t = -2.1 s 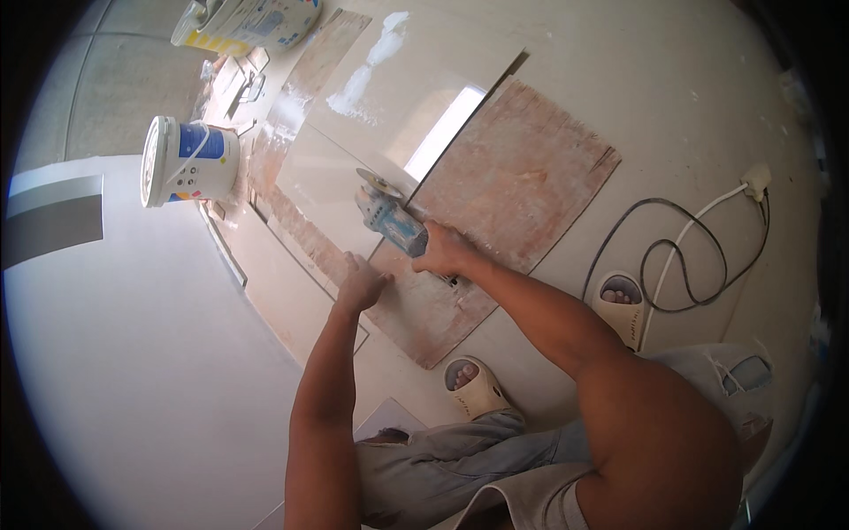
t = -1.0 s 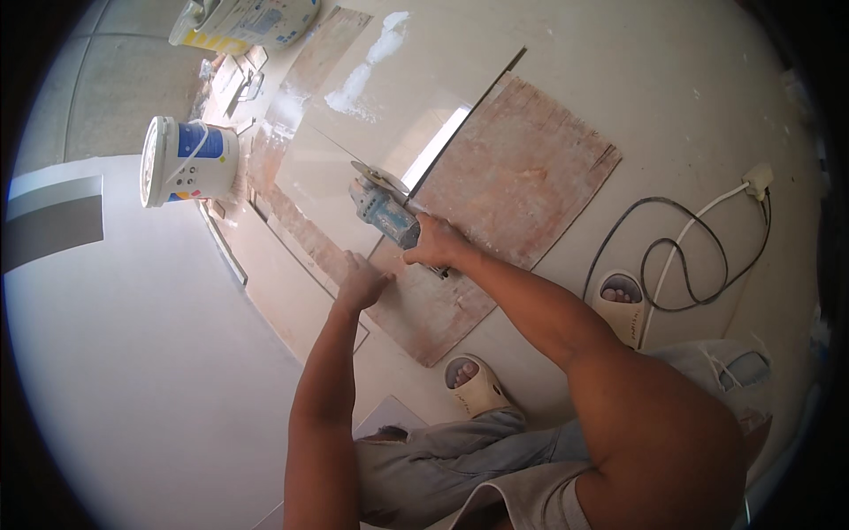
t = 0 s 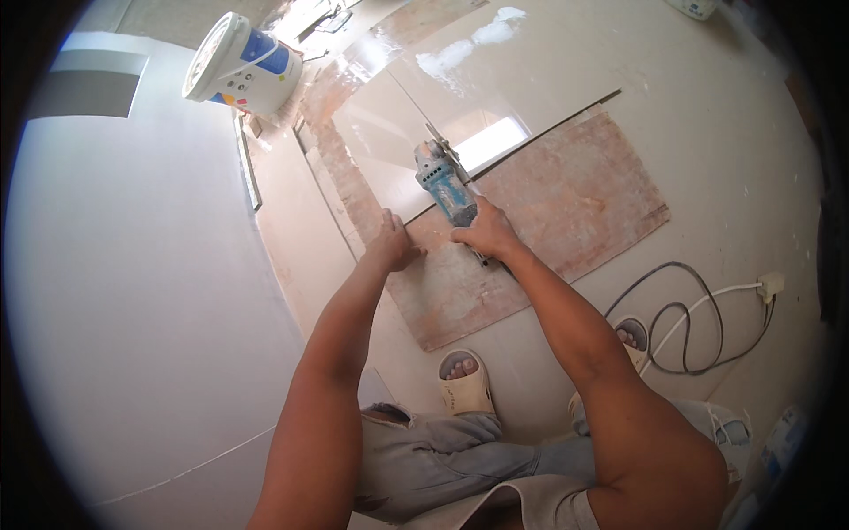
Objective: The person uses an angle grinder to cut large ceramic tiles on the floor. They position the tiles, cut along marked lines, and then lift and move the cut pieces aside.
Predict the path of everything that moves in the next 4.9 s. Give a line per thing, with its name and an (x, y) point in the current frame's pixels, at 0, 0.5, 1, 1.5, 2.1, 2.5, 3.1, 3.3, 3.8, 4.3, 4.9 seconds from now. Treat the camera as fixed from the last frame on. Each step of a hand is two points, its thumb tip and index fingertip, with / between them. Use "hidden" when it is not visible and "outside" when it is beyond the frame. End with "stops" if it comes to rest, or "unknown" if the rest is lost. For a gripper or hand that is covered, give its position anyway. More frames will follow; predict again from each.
blue angle grinder: (447, 187) (448, 193) (448, 198) (450, 200) (480, 158) (579, 124) (596, 133) (597, 132) (579, 132) (580, 115) outside
large glossy beige tile with white smear: (494, 82) (494, 82) (494, 82) (494, 82) (494, 82) (497, 79) (484, 78) (483, 81) (448, 109) (446, 128) (422, 114)
right hand: (454, 236)/(472, 198) (457, 243)/(475, 209) (460, 250)/(481, 215) (463, 256)/(482, 219) (484, 215)/(500, 178) (559, 175)/(575, 156) (573, 180)/(589, 163) (574, 179)/(589, 162) (559, 182)/(574, 161) (565, 176)/(579, 149) (583, 48)/(598, 26)

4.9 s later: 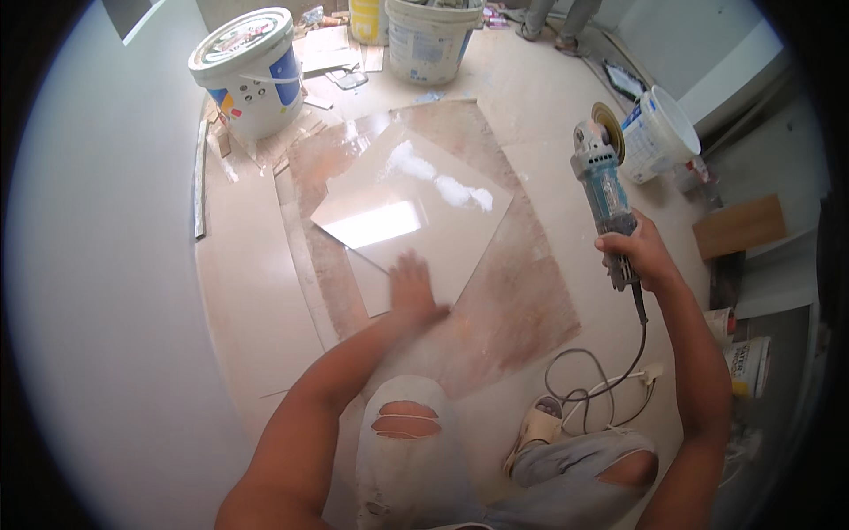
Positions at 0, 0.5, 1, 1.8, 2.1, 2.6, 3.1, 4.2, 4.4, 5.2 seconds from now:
blue angle grinder: (605, 189) (530, 176) (379, 161) (379, 147) (382, 148) (382, 148) (380, 148) (377, 152) (374, 153) (381, 149)
large glossy beige tile with white smear: (418, 216) (405, 215) (386, 230) (377, 227) stops
left hand: (447, 307)/(418, 258) (417, 325)/(408, 270) (378, 336)/(363, 275) stops
right hand: (601, 245)/(608, 227) (528, 222)/(533, 201) (379, 197)/(391, 185) (382, 182)/(392, 174) (384, 181)/(393, 175) (384, 182)/(393, 176) (384, 181)/(392, 177) (383, 187)/(392, 177) (382, 189)/(392, 179) (387, 184)/(396, 174)

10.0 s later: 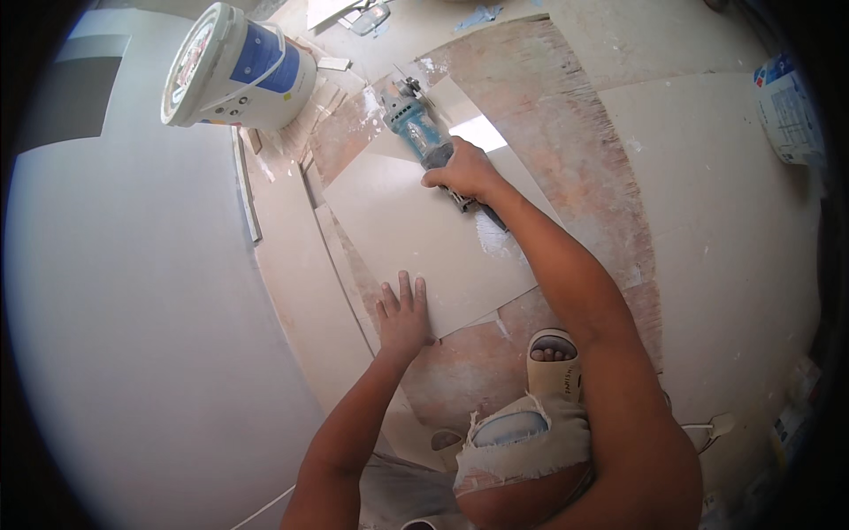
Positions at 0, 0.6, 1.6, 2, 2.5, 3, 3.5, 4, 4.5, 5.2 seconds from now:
blue angle grinder: (418, 129) (557, 155) (613, 228) (617, 226) (618, 226) (578, 189) (503, 156) (368, 156) (342, 161) (338, 158)
large glossy beige tile with white smear: (430, 219) (453, 207) (464, 234) (464, 240) (471, 183) (459, 150) (463, 156) (471, 138) stops
left hand: (434, 346)/(416, 279) (382, 211)/(338, 171) (395, 260)/(355, 268) (494, 336)/(479, 286) (531, 268)/(505, 211) (455, 260)/(408, 227) (431, 270)/(412, 231) (460, 267)/(434, 230) stops
right hand: (428, 182)/(451, 153) (550, 215)/(568, 177) (587, 291)/(612, 242) (595, 287)/(614, 246) (596, 288)/(615, 244) (562, 252)/(576, 215) (502, 219)/(516, 186) (383, 209)/(403, 175) (357, 204)/(377, 174) (353, 203)/(373, 172)

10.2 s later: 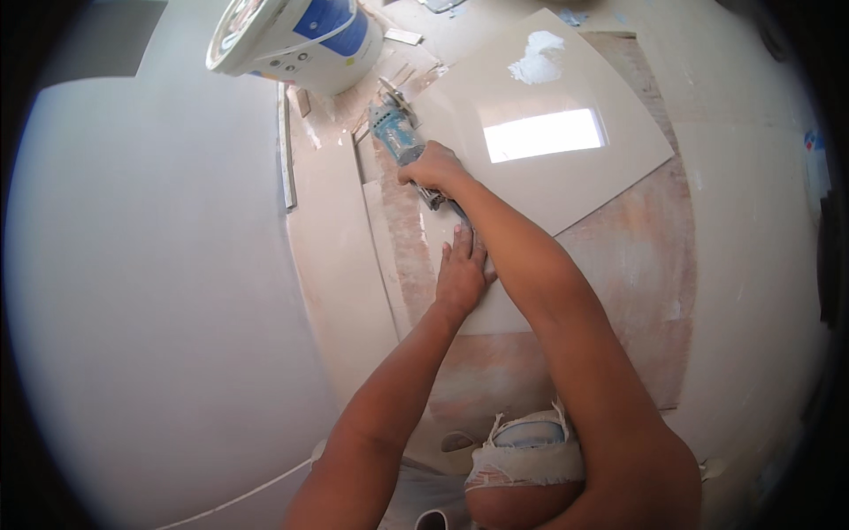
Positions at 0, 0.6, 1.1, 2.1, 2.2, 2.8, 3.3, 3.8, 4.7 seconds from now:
blue angle grinder: (398, 134) (401, 139) (401, 141) (400, 138) (400, 139) (401, 141) (402, 141) (403, 141) (446, 128)

